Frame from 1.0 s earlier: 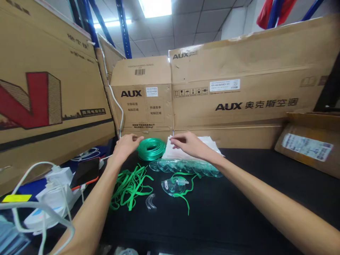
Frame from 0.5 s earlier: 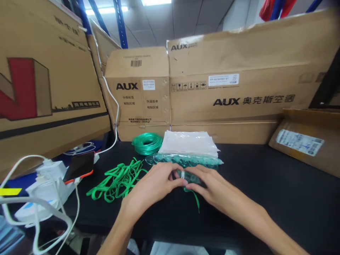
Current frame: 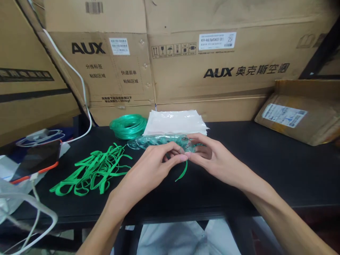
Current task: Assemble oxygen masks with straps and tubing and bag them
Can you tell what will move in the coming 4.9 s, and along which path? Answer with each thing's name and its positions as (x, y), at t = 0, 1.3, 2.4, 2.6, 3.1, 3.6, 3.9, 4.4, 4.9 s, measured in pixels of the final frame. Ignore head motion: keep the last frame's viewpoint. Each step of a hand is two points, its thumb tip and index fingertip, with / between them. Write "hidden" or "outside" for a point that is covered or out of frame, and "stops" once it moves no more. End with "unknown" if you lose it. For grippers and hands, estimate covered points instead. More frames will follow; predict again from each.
clear green oxygen mask: (187, 147) (198, 158) (219, 152) (218, 155) (213, 160) (208, 162) (200, 158) (193, 146) (193, 149)
green elastic strap: (183, 171) (197, 176) (190, 165) (190, 165) (181, 158) (112, 156) hidden hidden hidden
metal nose clip: hidden hidden hidden hidden (207, 159) (203, 163) (194, 156) (188, 144) (188, 147)
left hand: (187, 156)/(185, 161) (190, 160)/(190, 165) (188, 164)/(188, 153) (184, 168)/(185, 162) (168, 149)/(173, 152) (112, 138)/(108, 134) (200, 161)/(199, 165) (192, 146)/(197, 143) (190, 146)/(195, 142)
right hand: (184, 154)/(182, 142) (194, 168)/(186, 156) (210, 146)/(211, 148) (207, 155)/(207, 151) (206, 166)/(204, 157) (204, 169)/(199, 155) (193, 165)/(189, 152) (195, 142)/(187, 134) (194, 149)/(187, 135)

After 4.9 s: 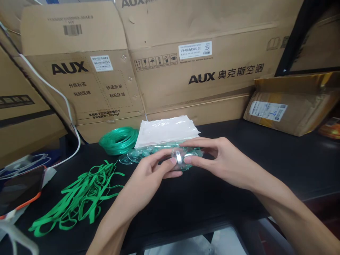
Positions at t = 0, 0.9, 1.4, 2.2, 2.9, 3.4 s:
clear green oxygen mask: (184, 159) (187, 155) (192, 163) (191, 163) (188, 181) (188, 183)
metal nose clip: (178, 158) (182, 149) (184, 159) (180, 164) hidden hidden
left hand: (179, 157)/(185, 152) (183, 157)/(186, 158) (186, 164)/(188, 152) (183, 169)/(184, 155) (158, 161)/(155, 162) (135, 203)/(136, 189)
right hand: (183, 160)/(176, 145) (186, 154)/(175, 142) (185, 153)/(178, 144) (188, 166)/(186, 156) (191, 185)/(184, 174) (191, 189)/(185, 179)

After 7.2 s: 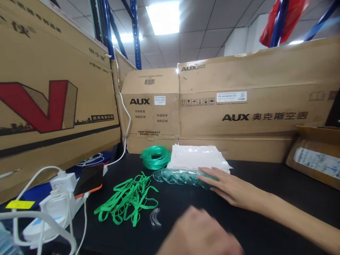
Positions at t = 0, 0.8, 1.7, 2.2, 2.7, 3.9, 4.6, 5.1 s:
clear green oxygen mask: (161, 176) (161, 176) (196, 205) (193, 216) (198, 221) (201, 219) (208, 209) (211, 206)
metal nose clip: hidden hidden hidden hidden hidden hidden (192, 219) (200, 205)
left hand: (214, 227)/(218, 219) (159, 175)/(162, 168) (194, 217)/(192, 191) (165, 223)/(164, 208) (172, 227)/(173, 210) (182, 207)/(175, 213) (186, 204)/(190, 209) (197, 199)/(197, 207)
right hand: (214, 188)/(198, 177) (233, 187)/(223, 173) (222, 197)/(211, 181) (204, 229)/(194, 208) (209, 232)/(200, 211) (213, 225)/(203, 209) (214, 213)/(206, 197) (217, 211)/(207, 196)

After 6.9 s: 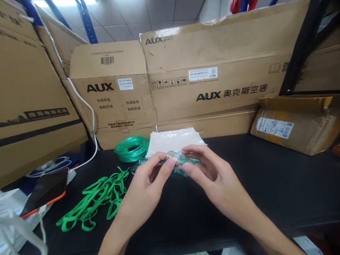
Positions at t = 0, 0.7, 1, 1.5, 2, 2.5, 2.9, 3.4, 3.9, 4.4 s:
clear green oxygen mask: (182, 164) (187, 174) (188, 173) (189, 173) (188, 176) (189, 177) (190, 181) (188, 184) (183, 169) (184, 172)
metal nose clip: (176, 157) (182, 164) (184, 166) (183, 164) (183, 165) (182, 169) (186, 173) (187, 174) (181, 156) (181, 159)
left hand: (176, 161)/(179, 167) (180, 167)/(181, 167) (183, 169)/(184, 163) (182, 169)/(183, 162) (182, 168)/(183, 164) (185, 173)/(183, 168) (187, 176)/(184, 175) (187, 177)/(182, 181) (174, 158)/(184, 158) (179, 162)/(188, 161)
right hand: (183, 166)/(180, 154) (180, 178)/(183, 165) (181, 174)/(183, 171) (187, 168)/(184, 167) (186, 168)/(187, 173) (185, 170)/(183, 173) (190, 178)/(186, 177) (188, 179)/(189, 185) (189, 158)/(186, 161) (187, 157)/(177, 159)

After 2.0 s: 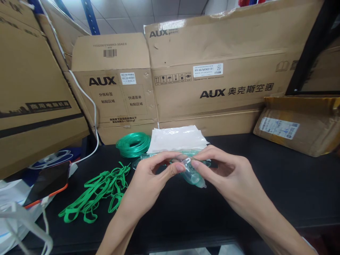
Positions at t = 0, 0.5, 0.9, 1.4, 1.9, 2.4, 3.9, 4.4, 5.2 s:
clear green oxygen mask: (192, 172) (193, 174) (194, 178) (192, 180) (187, 165) (188, 168) (194, 169) (196, 185) (197, 187)
metal nose clip: (187, 161) (186, 165) (190, 169) (191, 170) (185, 152) (185, 155) (185, 163) (189, 186) (190, 187)
green elastic strap: hidden hidden hidden hidden hidden hidden hidden (118, 174) (126, 146)
left hand: (186, 165)/(187, 161) (189, 170)/(187, 164) (191, 173)/(188, 171) (191, 173)/(186, 177) (178, 154)/(188, 155) (183, 158)/(192, 157) (191, 166)/(198, 171) (120, 173)/(121, 166) (126, 143)/(127, 135)
right hand: (191, 164)/(191, 169) (189, 167)/(187, 169) (194, 175)/(190, 173) (193, 175)/(193, 182) (194, 154)/(191, 157) (191, 154)/(182, 155) (189, 176)/(182, 161) (194, 192)/(188, 180) (193, 193)/(188, 183)

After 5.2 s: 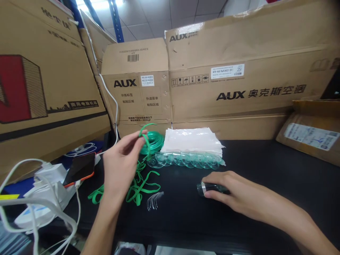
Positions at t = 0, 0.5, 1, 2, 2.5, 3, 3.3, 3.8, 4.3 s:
clear green oxygen mask: (211, 189) (231, 181) (229, 182) (224, 175) (221, 176) (216, 173) (214, 172) (215, 173) (214, 178)
metal nose clip: (203, 188) (223, 180) (221, 182) (217, 168) (215, 164) hidden hidden hidden hidden
green elastic strap: (146, 142) (203, 187) (210, 188) (203, 182) (208, 189) (207, 185) (210, 178) (208, 178) (219, 166)
left hand: (147, 139)/(147, 132) (199, 181)/(209, 177) (216, 208)/(216, 211) (216, 186)/(218, 189) (220, 184)/(218, 189) (217, 174)/(216, 177) (215, 168)/(213, 181) (210, 167)/(214, 184) (210, 170)/(213, 185)
right hand: (208, 195)/(202, 184) (224, 186)/(220, 175) (225, 185)/(221, 172) (223, 178)/(213, 166) (217, 173)/(210, 165) (217, 171)/(216, 175) (215, 170)/(215, 177) (220, 163)/(221, 170) (237, 150)/(236, 154)

